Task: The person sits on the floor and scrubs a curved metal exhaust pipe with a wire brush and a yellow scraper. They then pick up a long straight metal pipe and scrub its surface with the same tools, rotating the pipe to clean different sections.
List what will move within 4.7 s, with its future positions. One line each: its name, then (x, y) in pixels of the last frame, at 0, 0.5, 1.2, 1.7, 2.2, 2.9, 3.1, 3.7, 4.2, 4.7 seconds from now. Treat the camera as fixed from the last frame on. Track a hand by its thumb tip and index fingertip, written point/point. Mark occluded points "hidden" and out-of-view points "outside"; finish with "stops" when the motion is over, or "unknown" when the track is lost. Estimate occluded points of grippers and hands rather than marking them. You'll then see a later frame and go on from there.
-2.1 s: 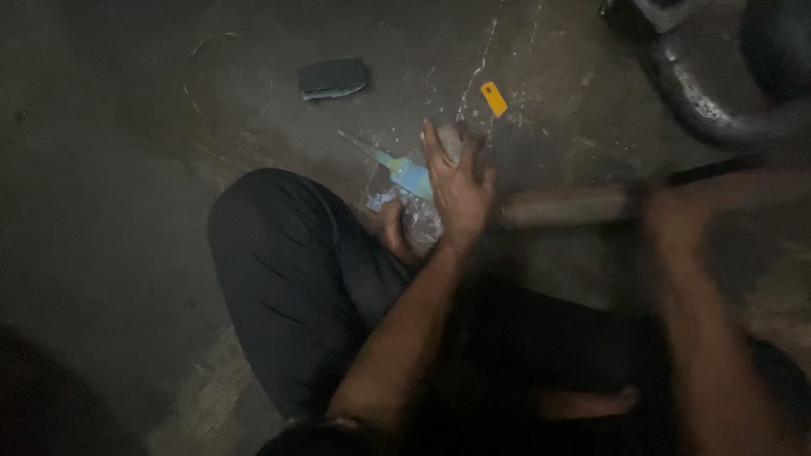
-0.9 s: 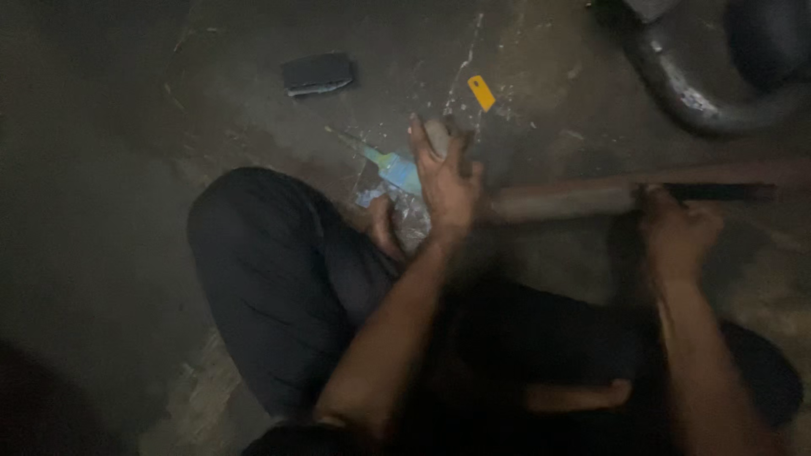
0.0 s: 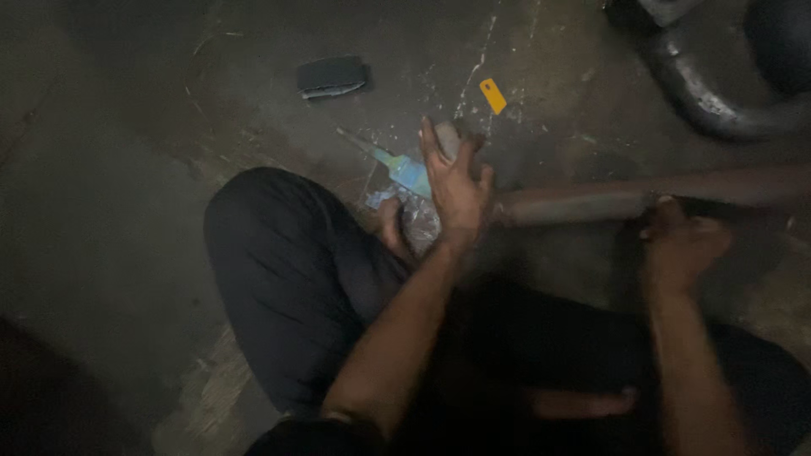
flat black metal blade: (703, 209) (669, 224) (620, 220) (664, 216) (680, 224) hidden hidden hidden hidden hidden
right hand: (622, 206)/(616, 234) (613, 206)/(606, 229) (578, 213)/(593, 236) (619, 209)/(622, 229) (635, 210)/(650, 223) (600, 233)/(597, 233) (576, 242)/(580, 244) (619, 247)/(619, 249) (545, 235)/(555, 224) (546, 244)/(553, 258)

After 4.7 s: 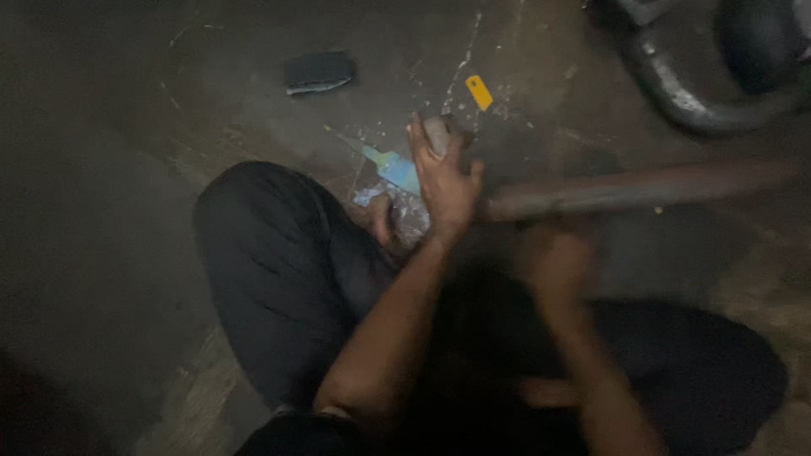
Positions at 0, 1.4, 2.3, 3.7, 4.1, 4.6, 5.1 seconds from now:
long rusty metal pipe with a bent end: (598, 194) (607, 195) (606, 195) (619, 191) stops
flat black metal blade: hidden (665, 210) (668, 200) (589, 219) (594, 225) (666, 215) (655, 197)
left hand: (478, 165)/(469, 138) (484, 166)/(481, 136) (485, 168)/(480, 136) (490, 164)/(480, 131) (492, 165)/(481, 129) (493, 163)/(481, 125) (490, 163)/(482, 135)
right hand: (533, 238)/(540, 252) (615, 205)/(602, 223) (618, 202)/(615, 219) (608, 216)/(609, 214) (590, 216)/(590, 212) (629, 209)/(628, 212) (616, 195)/(612, 212)

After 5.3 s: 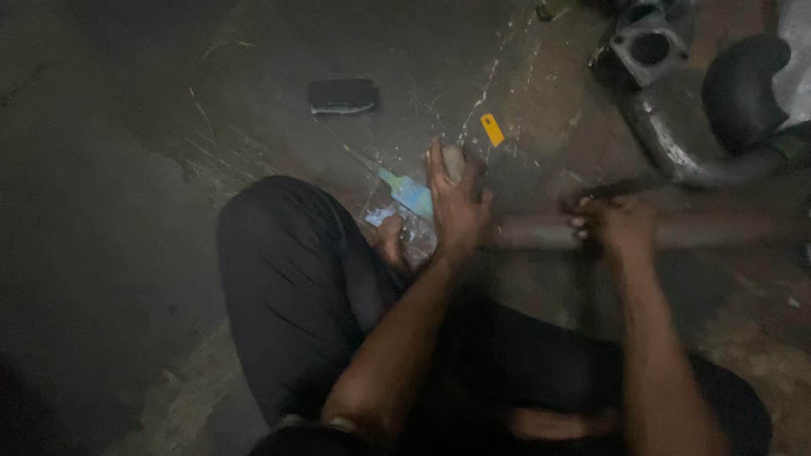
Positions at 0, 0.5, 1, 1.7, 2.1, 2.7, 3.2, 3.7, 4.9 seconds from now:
long rusty metal pipe with a bent end: (606, 232) (606, 226) (601, 229) (614, 219) (642, 255) (694, 301) (662, 265) (633, 209) (615, 203)
flat black metal blade: (616, 191) (549, 89) stops
small yellow scraper: (492, 129) (492, 129) (475, 118) (766, 248) outside outside (728, 330) hidden (631, 205)
left hand: (486, 198)/(481, 170) (484, 196)/(472, 158) (475, 191)/(463, 170) (470, 155)/(441, 147) (493, 222)/(457, 164) (502, 264)/(489, 214) (524, 190)/(475, 118) (497, 131)/(450, 91) (505, 132)/(456, 92)
right hand: (590, 205)/(586, 209) (523, 131)/(523, 132) (493, 126)/(481, 102) (694, 264)/(702, 258) (785, 363)/(800, 366) outside (715, 317)/(716, 308) (644, 239)/(646, 227) (623, 204)/(649, 196)

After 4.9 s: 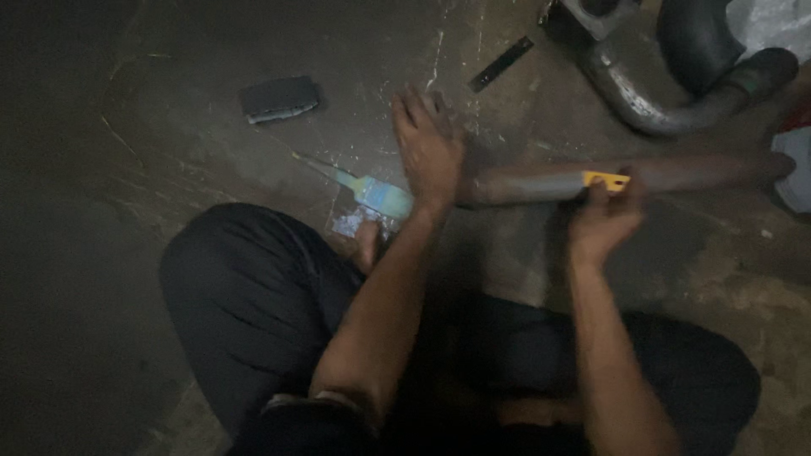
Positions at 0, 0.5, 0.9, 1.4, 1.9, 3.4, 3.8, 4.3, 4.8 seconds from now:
small yellow scraper: (606, 181) (615, 175) (584, 176) (599, 173) (556, 170) hidden hidden hidden (603, 162)
right hand: (597, 179)/(622, 166) (602, 175)/(626, 171) (585, 170)/(599, 158) (607, 166)/(604, 160) (560, 169)/(573, 151) (523, 188)/(532, 182) (514, 188)/(521, 185) (542, 182)/(548, 179) (594, 183)/(603, 178)

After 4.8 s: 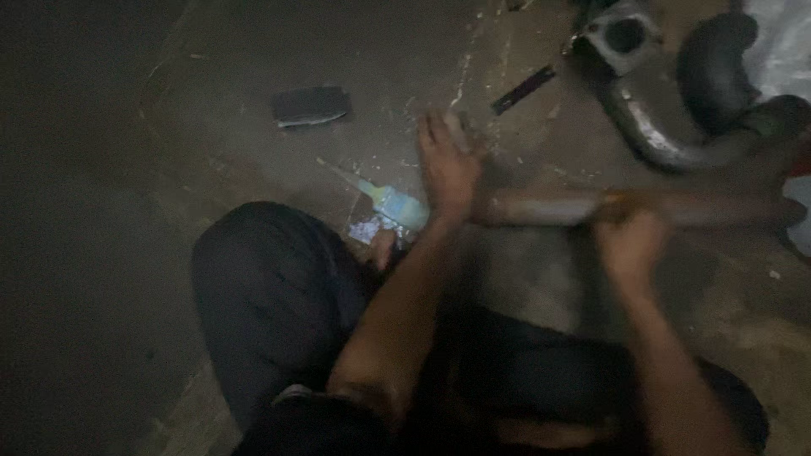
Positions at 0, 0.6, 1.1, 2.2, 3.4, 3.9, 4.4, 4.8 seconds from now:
long rusty metal pipe with a bent end: (601, 209) (603, 213) (607, 213) (609, 231) (640, 255) (668, 251) stops
small yellow scraper: (616, 200) hidden hidden (631, 224) hidden (507, 242) stops
left hand: (489, 145)/(430, 108) (496, 152)/(437, 109) (493, 149)/(434, 107) (468, 151)/(435, 128) (479, 235)/(496, 189) (527, 196)/(496, 194) (504, 192)/(492, 186) (500, 179)/(485, 192)
right hand: (605, 218)/(614, 216) (576, 220)/(575, 215) (558, 219)/(567, 213) (628, 219)/(622, 221) (586, 267)/(576, 266) (505, 238)/(500, 234) stops

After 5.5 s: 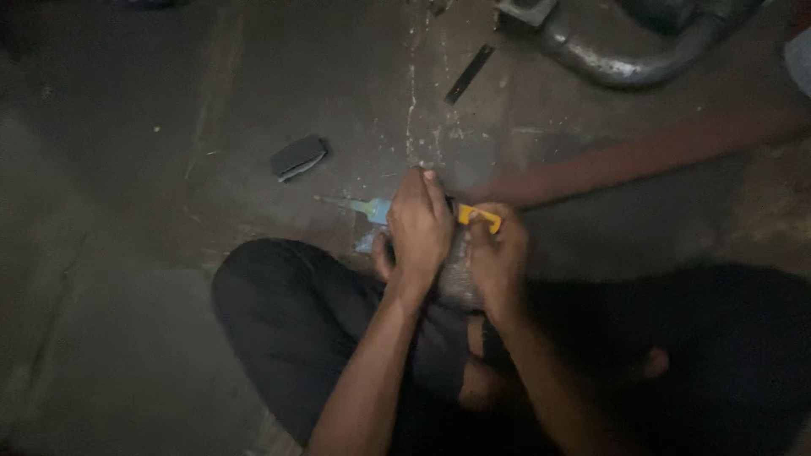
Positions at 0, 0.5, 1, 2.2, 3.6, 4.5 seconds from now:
long rusty metal pipe with a bent end: (615, 163) (609, 163) (610, 166) (598, 169) (596, 168) (586, 174)
left hand: (428, 170)/(428, 182) (427, 172)/(428, 182) (428, 177)/(429, 187) (432, 202)/(437, 206) (433, 212)/(436, 217) (428, 212)/(433, 215)
right hand: (477, 213)/(474, 211) (470, 203)/(468, 204) (474, 198)/(472, 201) (471, 226)/(468, 218) (473, 238)/(473, 232) (470, 257)/(471, 252)

